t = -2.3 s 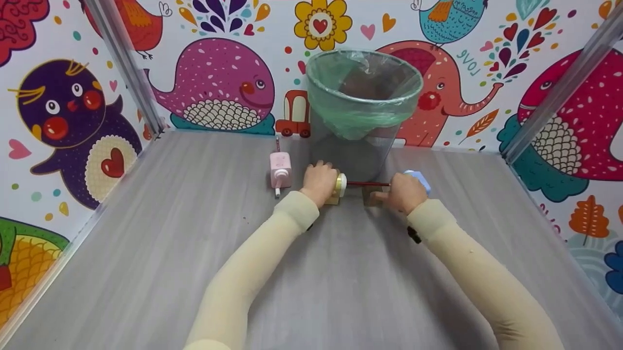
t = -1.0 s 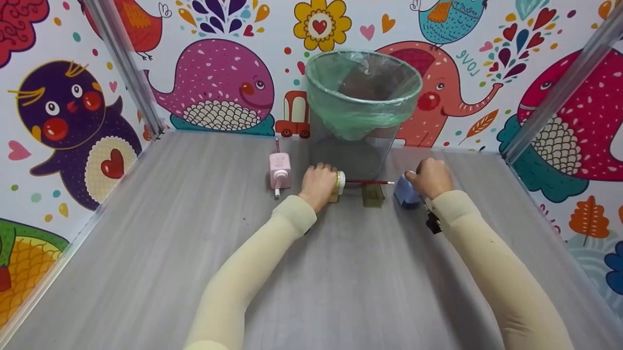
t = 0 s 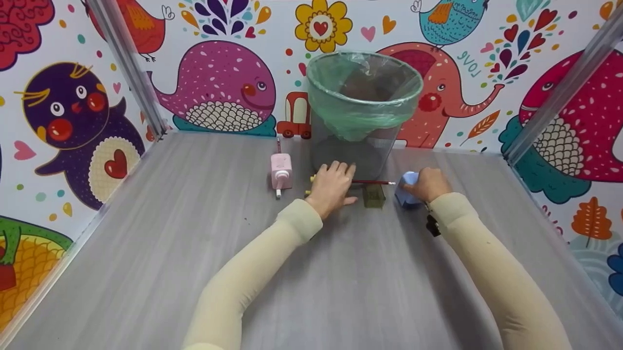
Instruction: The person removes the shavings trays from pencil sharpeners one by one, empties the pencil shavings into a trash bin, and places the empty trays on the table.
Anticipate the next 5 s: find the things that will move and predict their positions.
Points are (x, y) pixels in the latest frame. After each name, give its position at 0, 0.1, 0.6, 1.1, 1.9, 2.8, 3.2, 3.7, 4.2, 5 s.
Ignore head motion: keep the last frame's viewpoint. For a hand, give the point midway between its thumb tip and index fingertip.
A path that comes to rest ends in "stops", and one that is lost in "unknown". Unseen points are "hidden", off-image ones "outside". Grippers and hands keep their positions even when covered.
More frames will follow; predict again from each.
blue pencil sharpener: (409, 191) (409, 191) (409, 175) (399, 168) (356, 204) (345, 206) (346, 207) (344, 207) (337, 206) (333, 204)
left hand: (354, 187) (355, 189) (350, 191) (341, 190) (335, 196) (340, 196) (349, 205) (347, 208) (340, 207) (336, 204)
right hand: (410, 189) (410, 189) (411, 175) (401, 165) (354, 205) (353, 206) (372, 206) (372, 221) (370, 230) (351, 224)

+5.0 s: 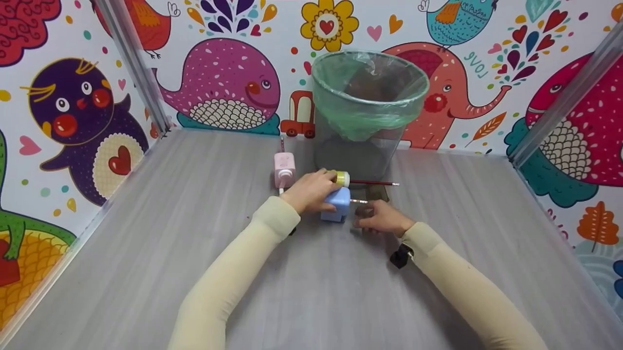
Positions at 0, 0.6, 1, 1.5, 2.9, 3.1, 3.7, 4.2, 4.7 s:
clear bluish shavings tray: hidden hidden hidden hidden (347, 212) (348, 212) (352, 213) (357, 219) (361, 226)
right hand: (354, 224) (344, 217) (343, 216) (342, 216) (346, 217) (352, 217) (359, 217) (366, 219) (370, 224)

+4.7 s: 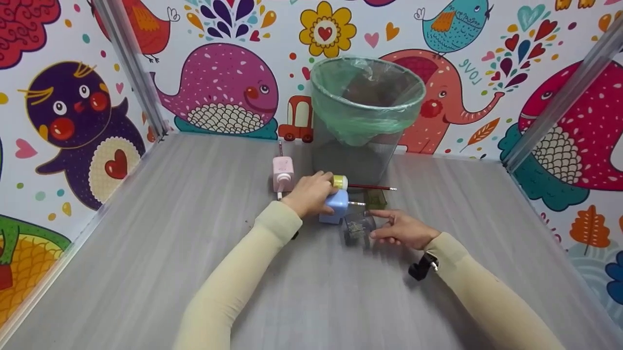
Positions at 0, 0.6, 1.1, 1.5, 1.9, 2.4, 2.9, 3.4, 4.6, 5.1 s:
clear bluish shavings tray: (359, 229) (371, 198) (386, 159) (396, 121) (397, 92) (397, 86) (391, 85) (386, 86) (379, 90) (379, 91)
right hand: (368, 228) (380, 202) (395, 162) (409, 124) (409, 97) (399, 85) (395, 85) (392, 84) (387, 90) (388, 90)

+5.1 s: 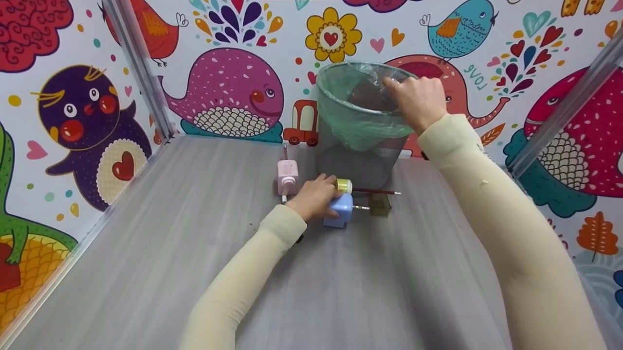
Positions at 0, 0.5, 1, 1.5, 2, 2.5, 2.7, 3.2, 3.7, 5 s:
clear bluish shavings tray: (385, 96) (385, 96) (405, 91) (406, 127) (401, 192) (386, 226) (384, 225) (380, 224) stops
right hand: (393, 95) (393, 94) (404, 93) (410, 136) (400, 202) (389, 240) (388, 239) (381, 240) (379, 238) (379, 218)

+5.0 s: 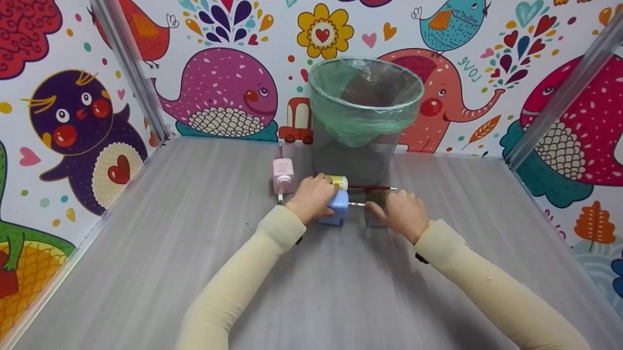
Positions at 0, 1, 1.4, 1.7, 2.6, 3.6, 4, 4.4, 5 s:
pink pencil sharpener: (283, 176) (285, 172) (284, 171) (285, 172) (286, 187) (310, 208) (315, 217) (328, 225) (338, 226)
left hand: (335, 207) (284, 171) (286, 175) (286, 177) (283, 186) (312, 208) (316, 216) (329, 224) (340, 225)
right hand: (376, 214) (333, 204) (329, 206) (329, 207) (336, 200) (355, 246) (354, 255) (357, 261) (359, 267)

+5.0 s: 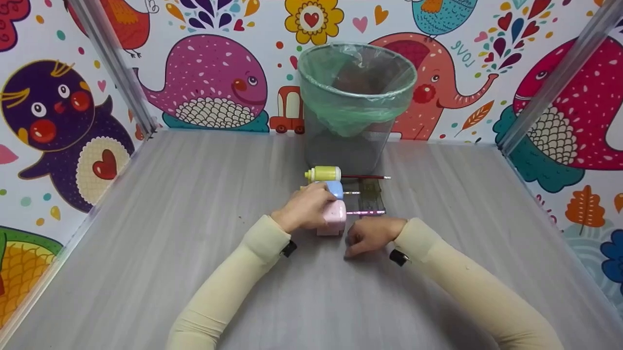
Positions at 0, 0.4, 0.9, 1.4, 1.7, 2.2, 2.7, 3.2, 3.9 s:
right hand: (353, 258) (348, 252) (349, 244) (341, 239) (339, 240) (336, 233) (335, 233) (336, 232) (340, 230)

